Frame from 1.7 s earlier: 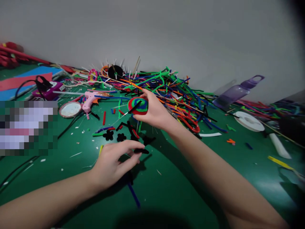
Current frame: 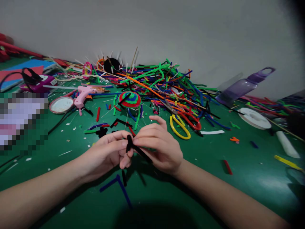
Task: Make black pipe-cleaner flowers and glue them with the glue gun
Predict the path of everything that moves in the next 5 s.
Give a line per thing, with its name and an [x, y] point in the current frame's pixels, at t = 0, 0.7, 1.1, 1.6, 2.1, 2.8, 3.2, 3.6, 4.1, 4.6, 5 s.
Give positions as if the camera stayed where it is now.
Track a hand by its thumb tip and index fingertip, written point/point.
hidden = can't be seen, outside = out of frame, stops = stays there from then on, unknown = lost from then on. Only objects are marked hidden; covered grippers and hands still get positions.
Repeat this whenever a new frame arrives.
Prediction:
black pipe-cleaner flower: [130, 142] [128, 148] [132, 154] [121, 145] [126, 144] [132, 151] [134, 138] [131, 137] [128, 135] [121, 131] [119, 133]
red and yellow handled scissors: [178, 117] [178, 117] [178, 117] [178, 117] [178, 117] [178, 117] [178, 116] [184, 115] [204, 120] [197, 105] [190, 106]
left hand: [133, 141]/[132, 144] [133, 151]/[128, 150] [137, 158]/[133, 156] [124, 146]/[121, 149] [128, 142]/[127, 147] [136, 147]/[132, 150] [136, 136]/[133, 137] [132, 132]/[131, 135] [127, 128]/[126, 132] [123, 123]/[125, 130] [124, 123]/[132, 130]
right hand: [137, 146]/[131, 147] [134, 148]/[133, 155] [131, 152]/[139, 158] [149, 125]/[129, 129] [129, 147]/[130, 151] [132, 146]/[139, 154] [184, 112]/[187, 115] [191, 116]/[192, 117] [208, 115]/[206, 121] [191, 110]/[204, 104] [170, 115]/[181, 103]

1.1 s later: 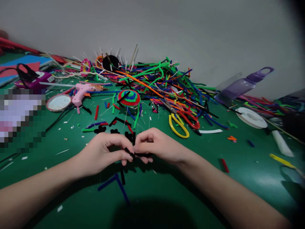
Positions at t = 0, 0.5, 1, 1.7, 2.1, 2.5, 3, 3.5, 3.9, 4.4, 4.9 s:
black pipe-cleaner flower: [131, 153] [120, 144] [125, 143] [131, 150] [132, 137] [130, 136] [127, 134] [120, 130] [118, 132] [118, 122] [118, 120]
red and yellow handled scissors: [176, 116] [176, 116] [176, 116] [176, 116] [177, 115] [183, 114] [202, 119] [196, 104] [189, 106] [155, 129] [156, 130]
left hand: [135, 157]/[132, 155] [123, 145]/[119, 148] [127, 141]/[126, 145] [135, 146]/[131, 148] [135, 135]/[132, 135] [131, 131]/[130, 134] [126, 127]/[125, 130] [122, 122]/[124, 129] [123, 122]/[131, 129] [119, 125]/[116, 123] [118, 122]/[111, 126]
right hand: [130, 151]/[138, 157] [148, 124]/[128, 128] [128, 146]/[128, 150] [131, 144]/[138, 153] [183, 111]/[185, 114] [190, 115]/[191, 116] [207, 114]/[205, 121] [190, 109]/[203, 104] [169, 114]/[181, 102] [148, 134]/[156, 122] [154, 133]/[160, 120]

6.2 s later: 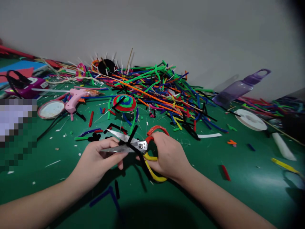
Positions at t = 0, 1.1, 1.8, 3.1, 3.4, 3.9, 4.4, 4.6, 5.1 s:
black pipe-cleaner flower: [122, 146] [125, 146] [126, 154] [130, 162] [133, 155] [131, 159] [132, 151] [130, 148] [131, 152]
red and yellow handled scissors: [144, 148] [167, 131] [166, 131] [169, 121] stops
left hand: [129, 152]/[121, 165] [121, 151]/[121, 156] [126, 159]/[127, 153] [133, 157]/[127, 169] [134, 160]/[132, 155] [132, 160]/[129, 163] [132, 156]/[131, 154] [130, 153]/[127, 157] [131, 158]/[128, 165]
right hand: [138, 152]/[148, 143] [154, 131]/[164, 141] [156, 131]/[164, 137] [129, 164]/[134, 161] [130, 162]/[137, 156] [125, 163]/[133, 157] [132, 148]/[135, 149] [131, 149]/[132, 146] [126, 156]/[133, 160]

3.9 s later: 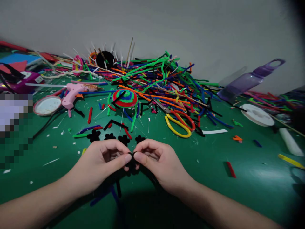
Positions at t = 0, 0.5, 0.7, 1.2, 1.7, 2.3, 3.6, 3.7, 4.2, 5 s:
black pipe-cleaner flower: [132, 157] [133, 149] [131, 145] [132, 150] [132, 153] [133, 160] [134, 152] [132, 156] stops
left hand: [133, 159]/[130, 162] [134, 154]/[132, 151] [131, 151]/[128, 155] [132, 156]/[129, 164] [133, 156]/[132, 156] [135, 162]/[130, 168] [131, 148]/[132, 148] [137, 156]/[133, 158] [134, 152]/[129, 154] [132, 157]/[126, 162]
right hand: [126, 163]/[135, 155] [133, 145]/[136, 146] [132, 147]/[133, 144] [126, 155]/[134, 159] [127, 158]/[134, 153] [130, 171]/[132, 160] [145, 157]/[136, 158] [146, 169]/[133, 165] [130, 157]/[135, 157] [129, 152]/[131, 155]

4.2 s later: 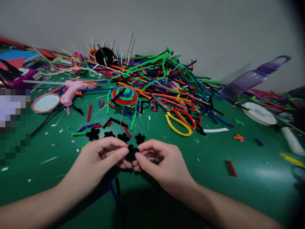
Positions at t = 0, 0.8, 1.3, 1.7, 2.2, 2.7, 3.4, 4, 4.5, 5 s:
left hand: [133, 150]/[128, 153] [132, 156]/[125, 160] [129, 141]/[130, 143] [129, 147]/[129, 153] [127, 150]/[126, 149] [129, 155]/[129, 155] [129, 159]/[130, 166] [128, 148]/[129, 146] [131, 154]/[129, 163] [136, 154]/[129, 164]
right hand: [130, 156]/[134, 156] [128, 150]/[131, 154] [123, 159]/[131, 148] [127, 158]/[129, 152] [129, 154]/[131, 149] [130, 156]/[137, 153] [130, 158]/[138, 157] [132, 150]/[136, 147] [128, 159]/[133, 144] [129, 162]/[134, 146]

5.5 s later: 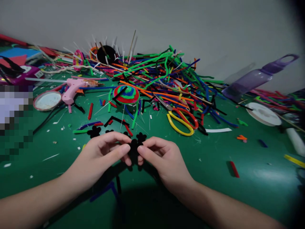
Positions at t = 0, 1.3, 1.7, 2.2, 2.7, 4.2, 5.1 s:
black pipe-cleaner flower: [135, 147] [133, 161] [134, 151] [136, 156] [133, 155] hidden hidden
left hand: [132, 146]/[131, 145] [135, 162]/[135, 169] [133, 153]/[133, 153] [132, 152]/[129, 159] [130, 151]/[129, 158] [135, 190]/[141, 146] [135, 177]/[140, 148]
right hand: [131, 149]/[138, 152] [132, 163]/[144, 168] [134, 152]/[138, 151] [131, 160]/[131, 157] [132, 150]/[132, 150] [147, 151]/[134, 146] [148, 150]/[137, 146]

